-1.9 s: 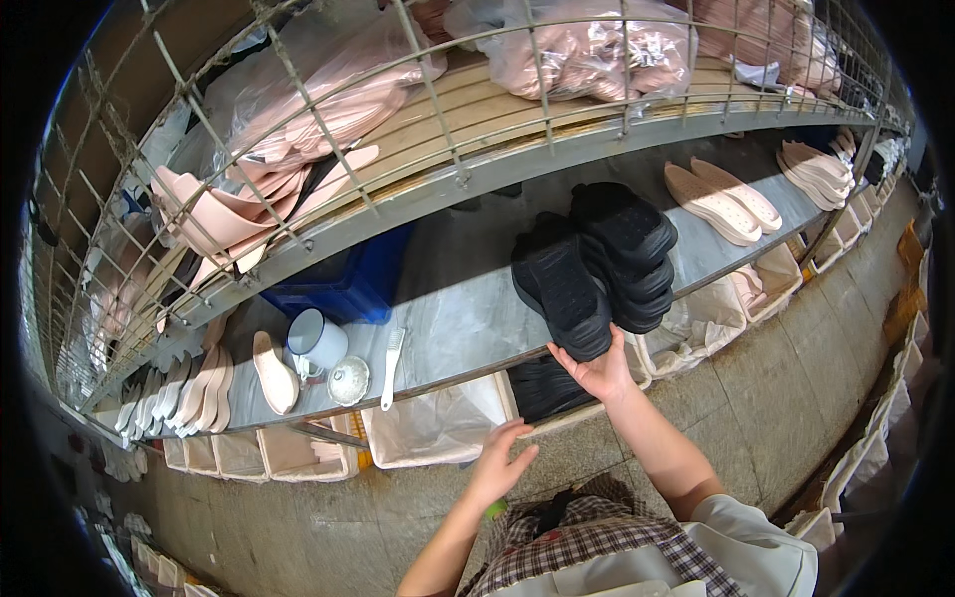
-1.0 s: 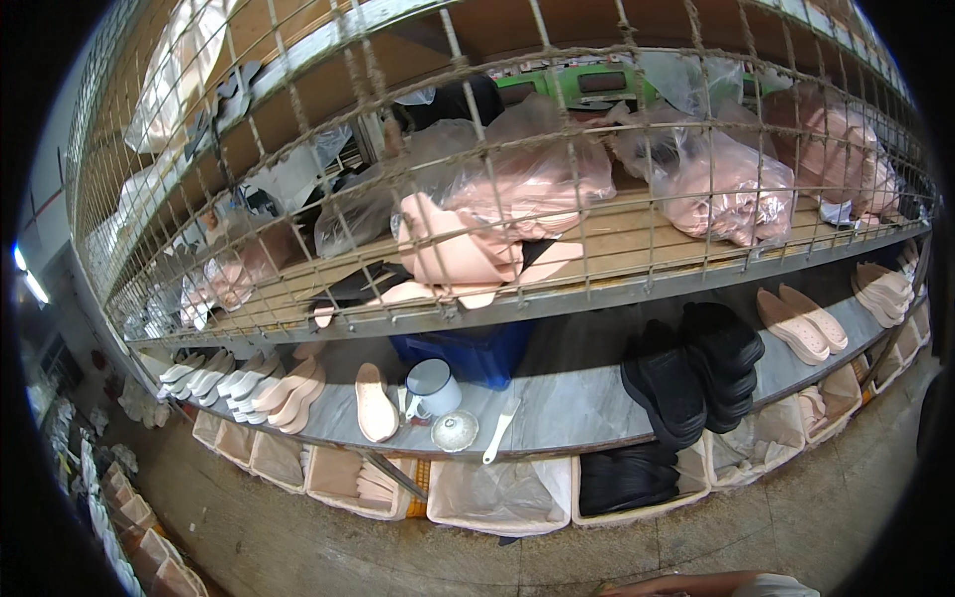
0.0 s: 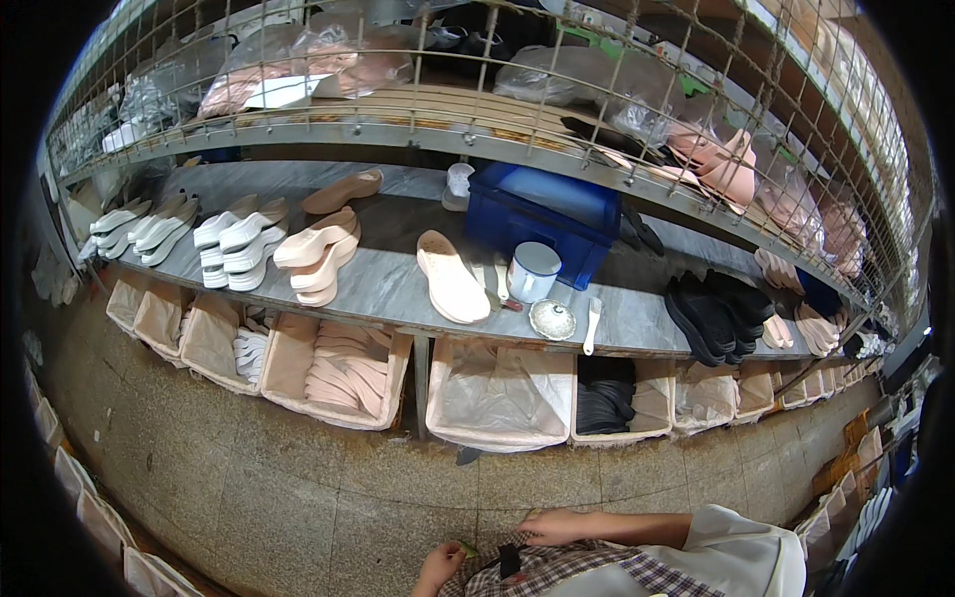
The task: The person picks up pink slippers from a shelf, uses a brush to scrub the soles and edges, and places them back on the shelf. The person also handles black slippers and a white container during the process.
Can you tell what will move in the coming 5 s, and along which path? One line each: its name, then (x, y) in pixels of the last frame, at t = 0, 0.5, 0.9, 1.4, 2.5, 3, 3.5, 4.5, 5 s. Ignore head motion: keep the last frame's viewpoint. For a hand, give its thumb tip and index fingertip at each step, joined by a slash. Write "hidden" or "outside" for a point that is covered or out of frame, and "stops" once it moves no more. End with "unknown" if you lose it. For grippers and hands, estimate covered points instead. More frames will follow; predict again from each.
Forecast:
left hand: (466, 551)/(459, 549) (466, 540)/(462, 535) (476, 544)/(476, 541) (472, 526)/(463, 518) (402, 531)/(391, 525) (435, 513)/(411, 498) (509, 494)/(470, 491) (671, 473)/(661, 468) (698, 445)/(688, 436)
right hand: (527, 544)/(515, 532) (510, 544)/(509, 536) (517, 546)/(506, 537) (533, 542)/(520, 534) (523, 545)/(511, 537) (540, 551)/(532, 542) (628, 538)/(620, 532) (661, 520)/(651, 514) (667, 510)/(663, 516)

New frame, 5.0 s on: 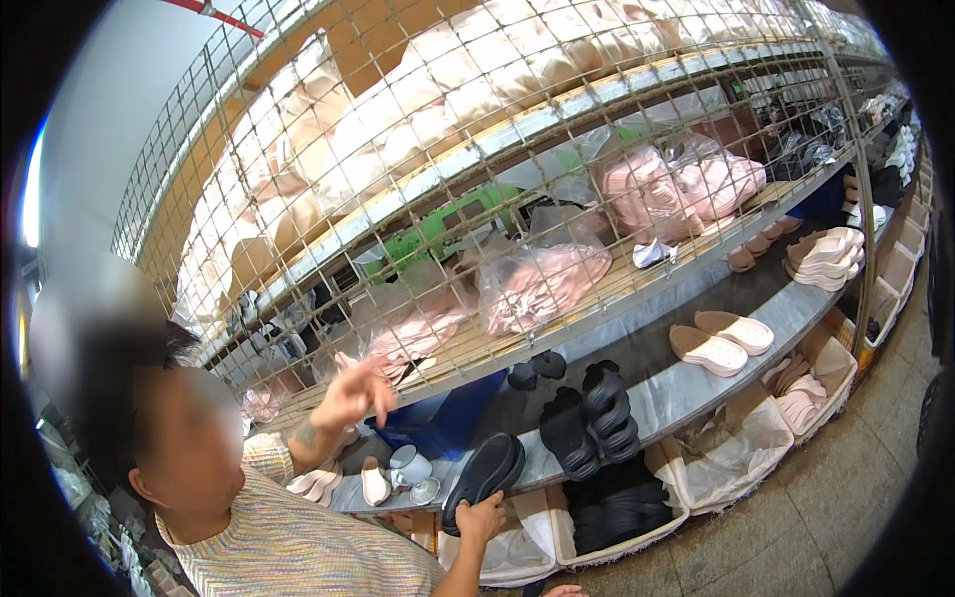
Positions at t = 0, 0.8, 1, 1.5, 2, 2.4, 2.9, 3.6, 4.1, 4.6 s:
black slipper sole: (480, 478) (480, 478) (480, 478) (508, 434) (469, 459) (450, 468) (449, 453) (380, 455) (400, 452) (471, 440)
left hand: (559, 565)/(562, 556) (576, 562)/(566, 555) (551, 514)/(521, 510) (528, 475)/(514, 456) (453, 534)/(471, 513) (453, 550)/(476, 528) (478, 525)/(491, 507) (434, 504)/(416, 507) (466, 498)/(446, 504) (571, 489)/(533, 481)
right hand: outside outside outside outside outside outside (549, 531)/(548, 518) (576, 536)/(574, 536) (579, 533)/(577, 534) (555, 470)/(552, 448)

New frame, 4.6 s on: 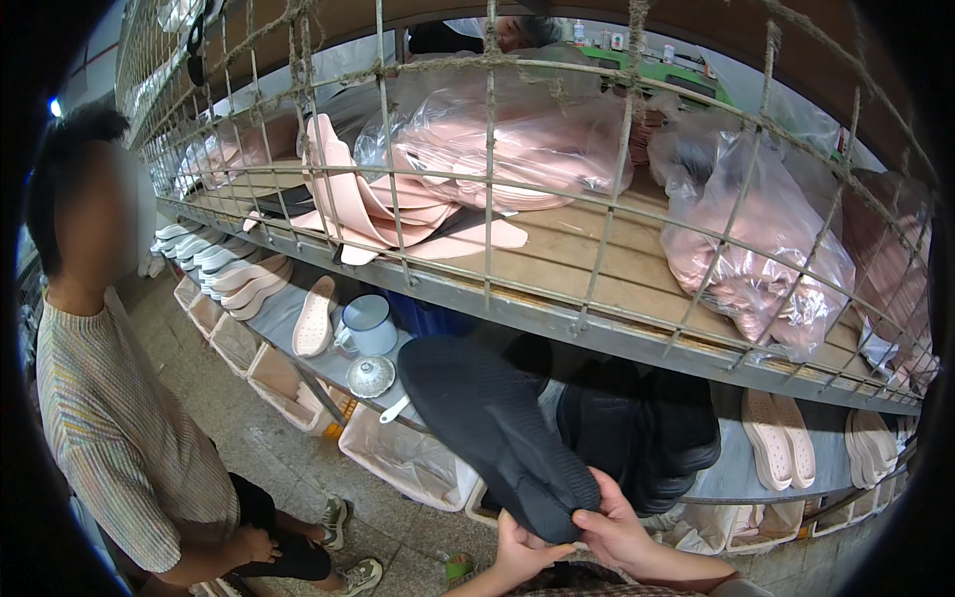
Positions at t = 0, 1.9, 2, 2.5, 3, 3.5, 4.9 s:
black slipper sole: (497, 436) (408, 418) (359, 410) stops
black slipper sole: (527, 363) (527, 363) (527, 363) (539, 387) (549, 435) (583, 475) (568, 461)
left hand: (572, 546)/(527, 494) (397, 442)/(419, 418) (396, 456)/(420, 443) (529, 430)/(509, 396) (476, 463)/(506, 432) (491, 521)/(529, 466) (443, 471)/(473, 448)
right hand: (573, 514)/(581, 463) (573, 591)/(556, 576) (581, 590)/(565, 578) (600, 596)/(587, 589) (615, 571)/(603, 554) (583, 528)/(564, 503) (587, 578)/(575, 575)

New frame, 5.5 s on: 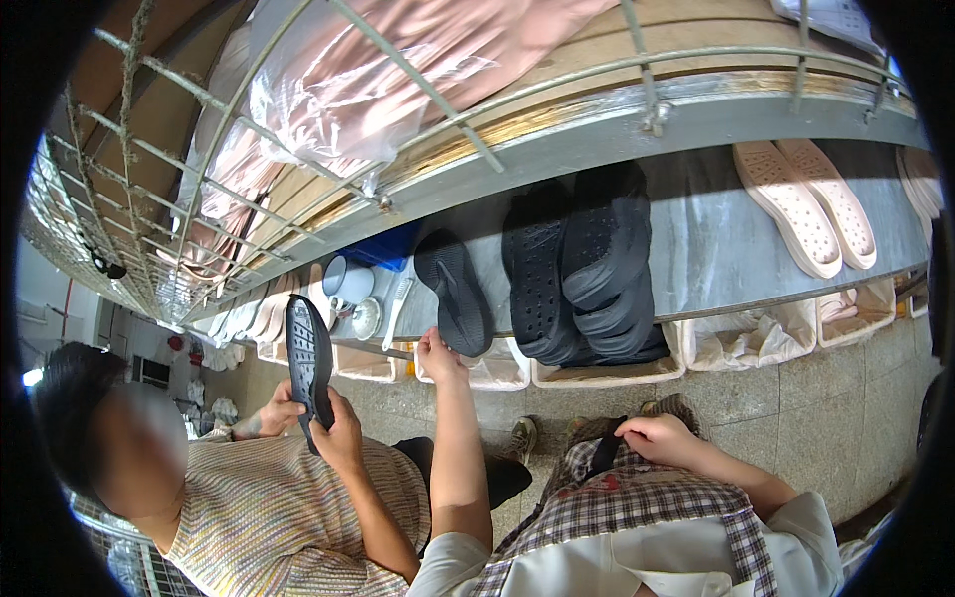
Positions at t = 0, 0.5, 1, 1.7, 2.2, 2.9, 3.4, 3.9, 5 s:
left hand: (430, 328)/(435, 329) (445, 305)/(453, 308) (440, 302)/(450, 304) (441, 302)/(443, 307) (448, 384)/(434, 379) (560, 466)/(558, 461) (415, 452)/(417, 427) (646, 552)/(635, 542) (641, 514)/(628, 502)
right hand: (627, 439)/(620, 434) (629, 434)/(625, 431) (631, 432)/(626, 427) (629, 436)/(622, 429) (653, 418)/(658, 412) (784, 218)/(794, 198) (774, 217)/(792, 192) (783, 211)/(794, 187) (773, 214)/(788, 194)

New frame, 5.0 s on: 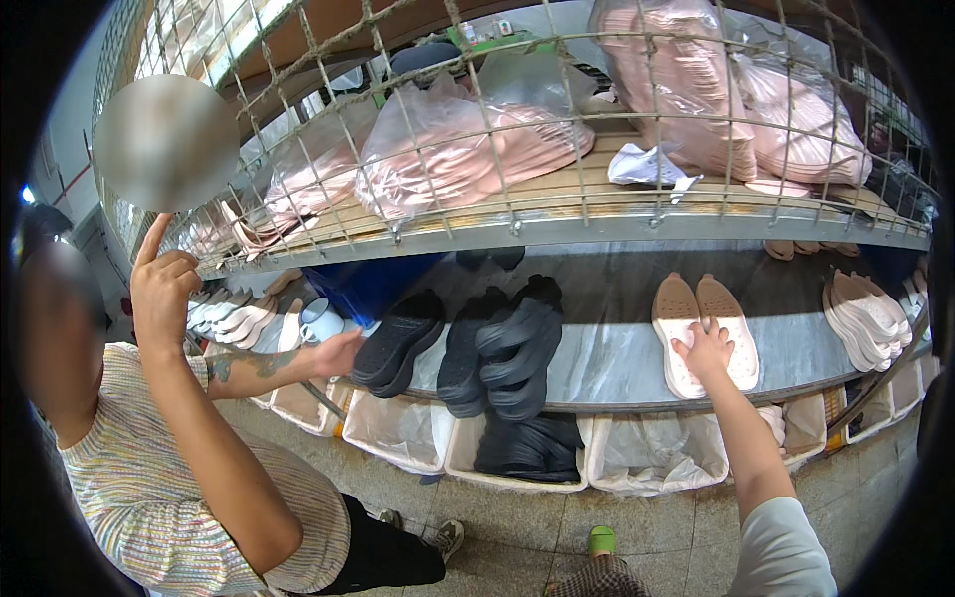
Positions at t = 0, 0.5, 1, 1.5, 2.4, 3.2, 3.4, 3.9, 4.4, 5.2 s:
pair of pink slipper soles: (704, 333) (704, 333) (702, 345) (698, 365) (664, 456) (634, 498) (577, 522) (479, 591) (341, 593) (242, 461)
left hand: outside/(511, 594) outside/(513, 594) (546, 536)/(541, 527) (664, 345)/(643, 338) (627, 468)/(604, 446) (629, 493)/(571, 458) (553, 506)/(548, 454) (509, 544)/(535, 538) outside/(349, 582) (244, 482)/(244, 467)
right hand: (675, 344)/(695, 330) (674, 345)/(694, 329) (676, 366)/(685, 344) (721, 356)/(718, 350) (676, 467)/(671, 432) (649, 534)/(671, 463) (646, 569)/(641, 492) (505, 581)/(457, 536) outside/(354, 567) (259, 457)/(260, 465)

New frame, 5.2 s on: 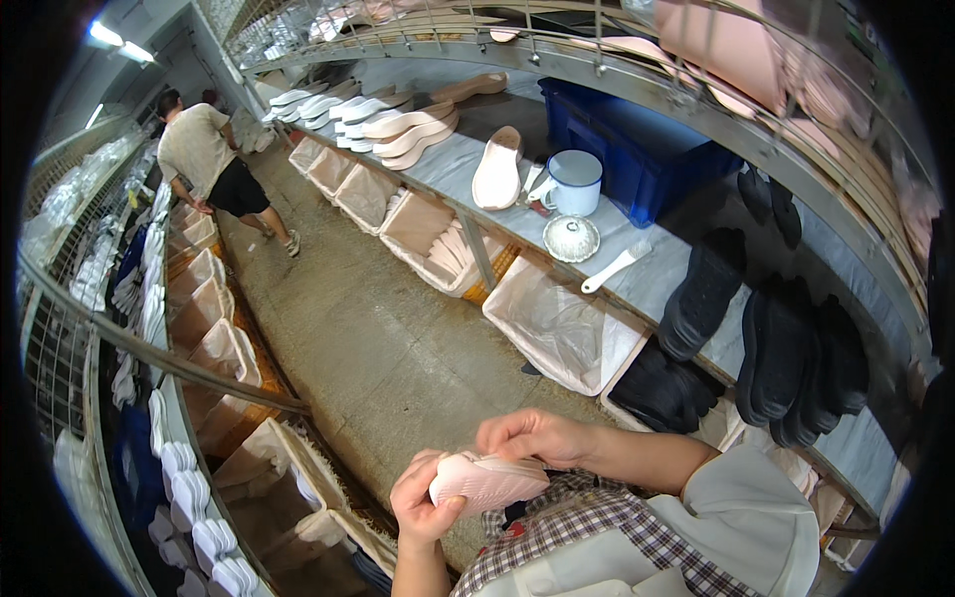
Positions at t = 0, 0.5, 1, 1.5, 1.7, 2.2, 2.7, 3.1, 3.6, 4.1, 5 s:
pair of pink slipper soles: (488, 481) (462, 331) (415, 277) (418, 261) (422, 255) (427, 253) (444, 256) (433, 237) (429, 238) stops
white brush: (616, 266) (616, 266) (616, 266) (616, 266) (616, 266) (616, 266) (619, 263) (643, 227) (605, 179) (497, 189) (459, 211)
left hand: (466, 498)/(449, 454) (441, 353)/(462, 313) (404, 284)/(422, 267) (408, 278)/(421, 253) (414, 276)/(426, 248) (419, 277)/(438, 244) (425, 276)/(438, 247) (421, 248)/(436, 225) (420, 253)/(435, 230) (419, 253)/(434, 224) (423, 248)/(437, 222)
right hand: (501, 452)/(498, 462) (480, 310)/(481, 318) (435, 262)/(433, 269) (424, 260)/(426, 262) (432, 244)/(432, 251) (438, 239)/(438, 247) (613, 258)/(627, 269) (641, 251)/(649, 252) (607, 191)/(618, 187) (506, 208)/(502, 183) (468, 227)/(457, 204)

